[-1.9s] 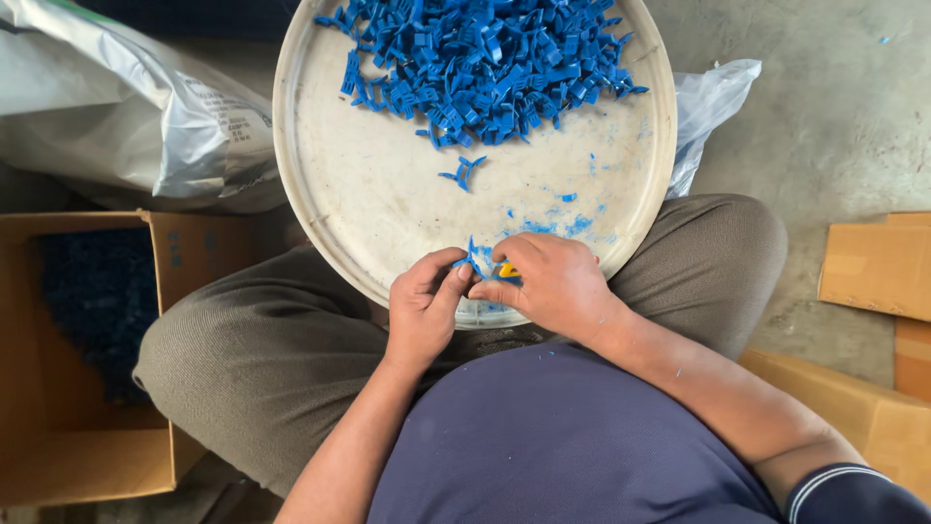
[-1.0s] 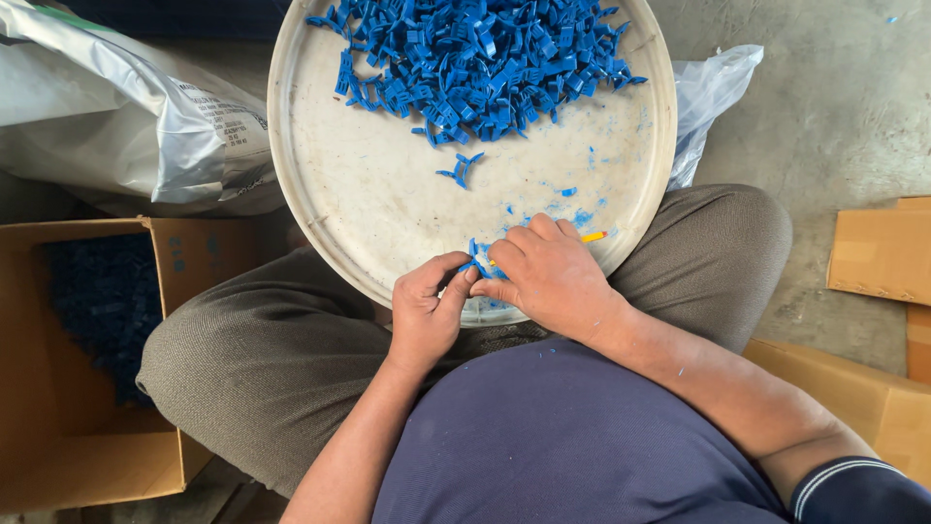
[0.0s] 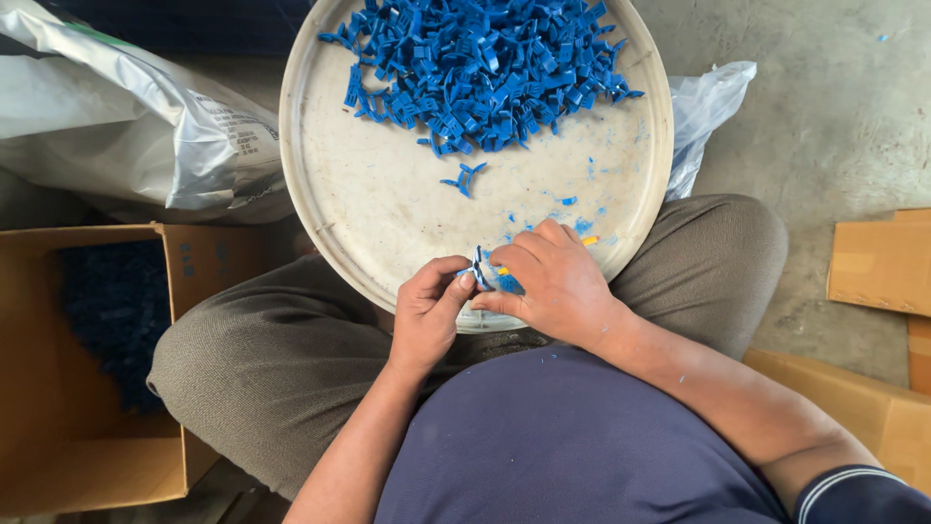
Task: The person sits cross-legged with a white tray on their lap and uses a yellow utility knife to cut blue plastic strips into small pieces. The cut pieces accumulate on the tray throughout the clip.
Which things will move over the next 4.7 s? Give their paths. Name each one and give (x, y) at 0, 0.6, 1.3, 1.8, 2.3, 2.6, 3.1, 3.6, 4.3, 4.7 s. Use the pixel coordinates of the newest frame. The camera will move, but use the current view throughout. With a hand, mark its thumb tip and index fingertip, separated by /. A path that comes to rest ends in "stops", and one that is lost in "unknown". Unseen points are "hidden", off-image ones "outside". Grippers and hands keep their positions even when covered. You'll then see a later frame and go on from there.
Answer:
yellow utility knife: (544, 256) (523, 269) (507, 283) (504, 288) (500, 243) (484, 189) (539, 239) (530, 272) (524, 272) (524, 276)
blue plastic clip: (477, 269) (481, 271) (493, 292) (492, 294) (433, 258) (429, 269) hidden hidden hidden hidden
blue plastic clip: (458, 183) (458, 183) (458, 183) (458, 183) (458, 183) (475, 203) (505, 239) (510, 276) stops
left hand: (469, 280)/(475, 268) (475, 282)/(483, 262) (479, 289)/(497, 291) (478, 290)/(494, 291) (442, 257)/(440, 254) (409, 241)/(429, 247) (492, 257)/(503, 248) (501, 278)/(511, 283) stops
right hand: (476, 307)/(496, 262) (486, 278)/(495, 268) (478, 314)/(516, 286) (473, 318)/(513, 291) (472, 252)/(481, 248) (444, 200)/(445, 193) (502, 253)/(509, 248) (502, 302)/(530, 273) (493, 302)/(534, 276) (490, 302)/(530, 278)

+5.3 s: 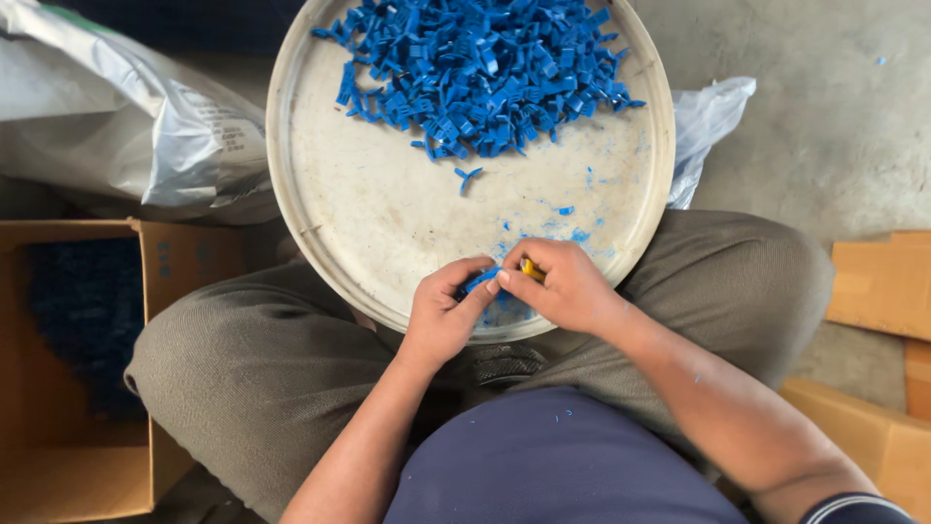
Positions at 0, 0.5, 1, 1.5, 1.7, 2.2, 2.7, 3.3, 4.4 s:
yellow utility knife: (531, 269) (523, 278) (525, 268) (549, 273) (548, 276) (518, 286) (521, 281) (517, 270) (554, 264)
blue plastic clip: (483, 278) (480, 267) (495, 278) (496, 287) (495, 283) (501, 293) (493, 277) (490, 268) (490, 266)
left hand: (495, 286)/(495, 269) (482, 269)/(488, 259) (480, 276)/(493, 276) (483, 281)/(491, 291) (482, 278)/(492, 284) (487, 286)/(497, 294) (481, 276)/(492, 277) (475, 271)/(483, 262) (479, 275)/(482, 264)
right hand: (503, 280)/(510, 276) (495, 293)/(499, 293) (492, 308)/(514, 267) (486, 308)/(521, 286) (484, 304)/(520, 287) (485, 313)/(519, 290) (489, 297)/(516, 284) (485, 309)/(509, 268) (486, 304)/(507, 259)

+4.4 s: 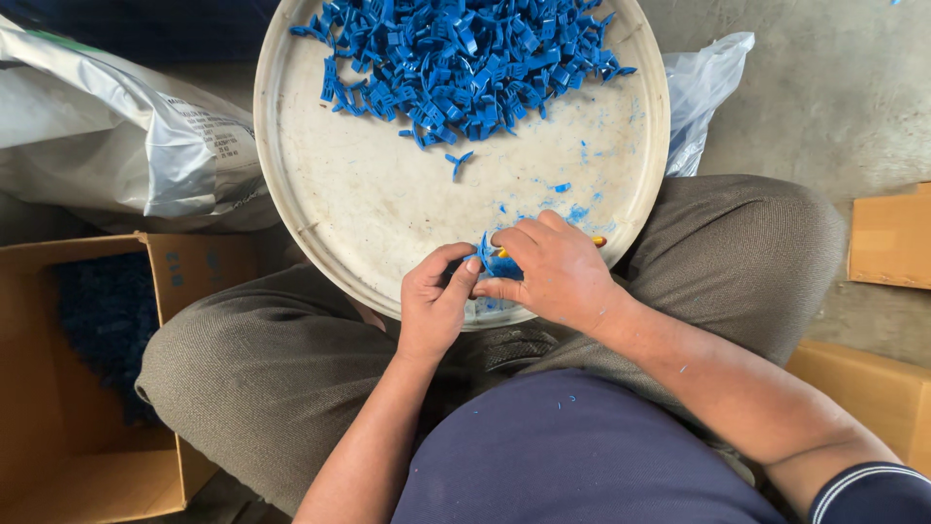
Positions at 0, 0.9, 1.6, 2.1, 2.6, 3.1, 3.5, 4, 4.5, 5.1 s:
yellow utility knife: (547, 247) (551, 251) (551, 243) (527, 244) (515, 245) (552, 247) stops
left hand: (474, 264)/(478, 253) (480, 264)/(476, 260) (468, 263)/(472, 254) (473, 268)/(472, 260) (488, 279)/(489, 269) (493, 286)/(489, 280) stops
right hand: (480, 294)/(499, 246) (488, 294)/(510, 267) (480, 290)/(508, 259) (500, 252)/(500, 243) (489, 304)/(500, 243) (486, 306)/(510, 252) (486, 303)/(509, 250) (484, 302)/(511, 254) (483, 303)/(508, 248) (484, 304)/(513, 257)

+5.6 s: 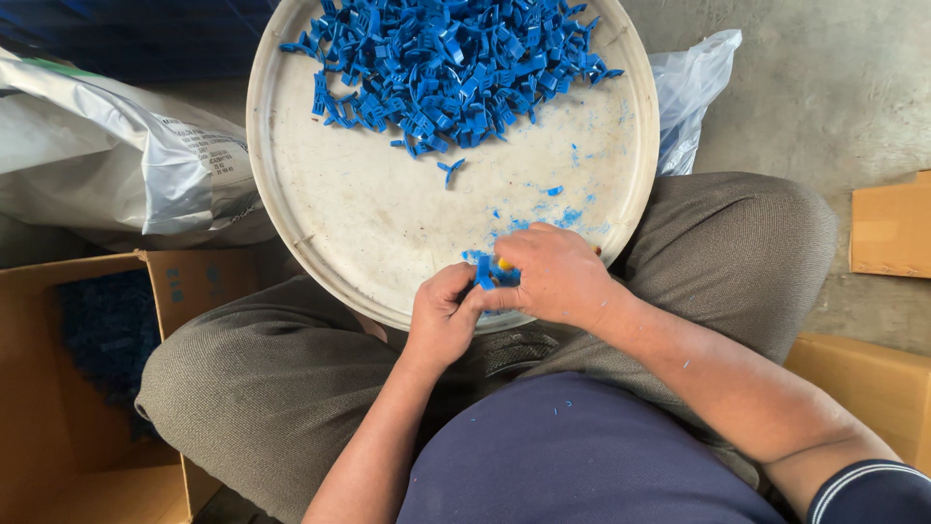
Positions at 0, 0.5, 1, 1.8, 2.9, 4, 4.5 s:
yellow utility knife: (543, 258) (506, 267) (517, 253) (493, 168) (517, 264) (531, 251) (515, 267)
blue plastic clip: (484, 272) (482, 270) (476, 269) (424, 279) hidden hidden hidden
blue plastic clip: (449, 170) (449, 170) (449, 170) (438, 165) (500, 276) (481, 266) (479, 262)
left hand: (490, 289)/(481, 285) (484, 286)/(482, 279) (471, 285)/(466, 275) (413, 249)/(428, 242) (485, 279)/(495, 280) (488, 275)/(483, 249) (472, 259)/(485, 262)
right hand: (476, 306)/(509, 266) (478, 309)/(503, 269) (488, 278)/(478, 248) (462, 187)/(440, 173) (488, 307)/(506, 267) (503, 265)/(511, 268) (487, 300)/(508, 274)

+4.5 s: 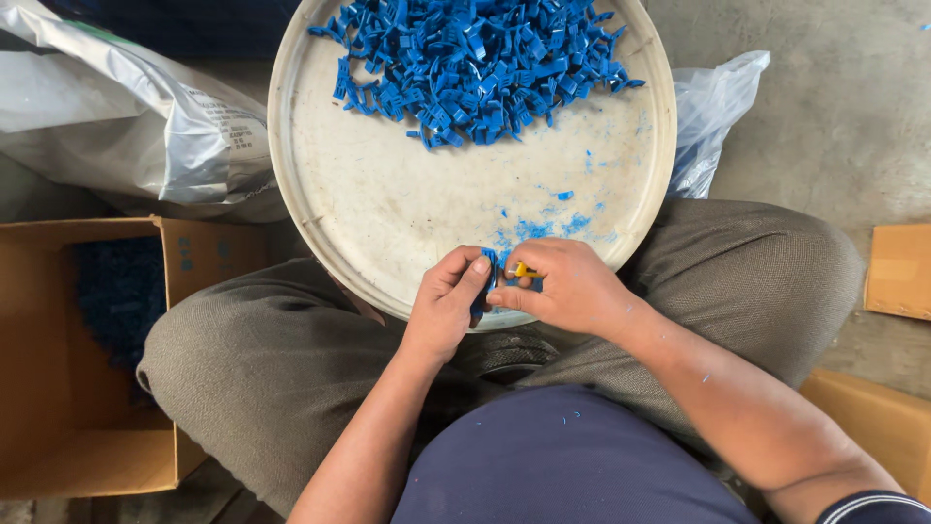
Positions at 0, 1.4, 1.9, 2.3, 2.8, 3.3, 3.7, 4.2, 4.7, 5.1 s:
yellow utility knife: (525, 272) (520, 275) (523, 279) (540, 251) (551, 262) (556, 269) (526, 266) (563, 252) stops
blue plastic clip: (489, 265) (593, 115) stops
blue plastic clip: hidden (503, 285) (501, 277) (493, 267) (496, 263) (494, 264) (487, 258) (493, 257) (496, 262) (488, 259)
left hand: (482, 261)/(495, 266) (492, 280)/(502, 284) (485, 274)/(497, 276) (479, 268)/(488, 261) (485, 270)/(490, 263) (486, 270)/(489, 262) (479, 266)/(481, 254) (486, 268)/(483, 259) (489, 267)/(484, 262) (479, 265)/(482, 257)
right hand: (494, 303)/(517, 279) (486, 311)/(526, 280) (488, 301)/(528, 281) (505, 261)/(507, 257) (483, 305)/(514, 262) (485, 303)/(518, 278) (488, 294)/(523, 266) (491, 299)/(516, 262) (496, 297)/(522, 270) (492, 300)/(530, 276)

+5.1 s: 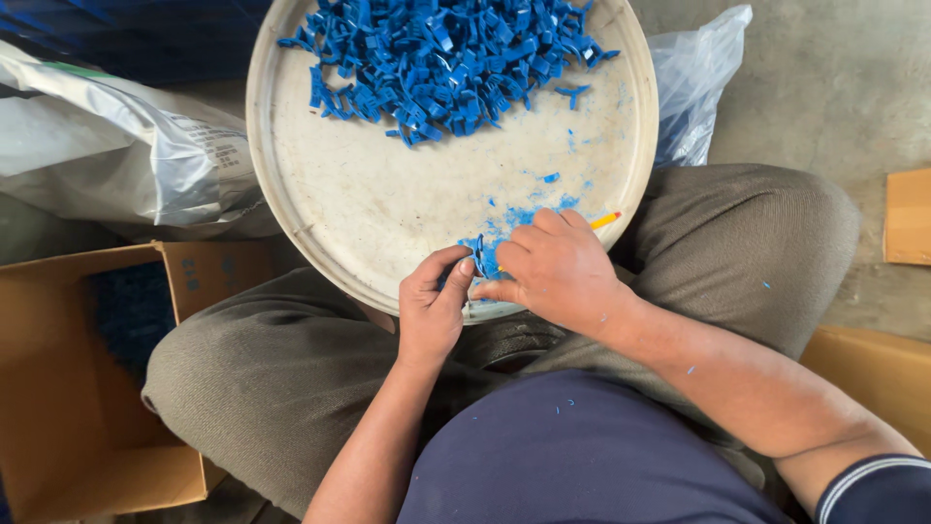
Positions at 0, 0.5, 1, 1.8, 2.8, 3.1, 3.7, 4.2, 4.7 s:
yellow utility knife: (557, 243) (546, 245) (526, 250) (513, 276) (471, 152) (485, 205) (514, 267) (493, 278) (472, 289)
blue plastic clip: (479, 256) (474, 258) (489, 269) (500, 282) (373, 268) (362, 274) hidden hidden hidden
blue plastic clip: hidden hidden hidden hidden hidden (436, 187) (464, 255) (451, 276) (470, 299)
small bunch of blue plastic clips: hidden hidden hidden hidden (438, 134) (466, 179) (485, 204) stops
left hand: (470, 263)/(473, 254) (464, 264)/(473, 258) (491, 279)/(498, 263) (490, 281)/(504, 287) (391, 263)/(372, 234) (380, 262)/(362, 236) (447, 260)/(460, 266) (441, 281)/(463, 274) (454, 300)/(472, 299)
right hand: (483, 298)/(519, 271) (485, 298)/(489, 247) (490, 261)/(502, 259) (484, 315)/(522, 277) (426, 186)/(408, 148) (442, 229)/(434, 204) (489, 264)/(482, 248) (492, 271)/(477, 258) (444, 331)/(470, 292)

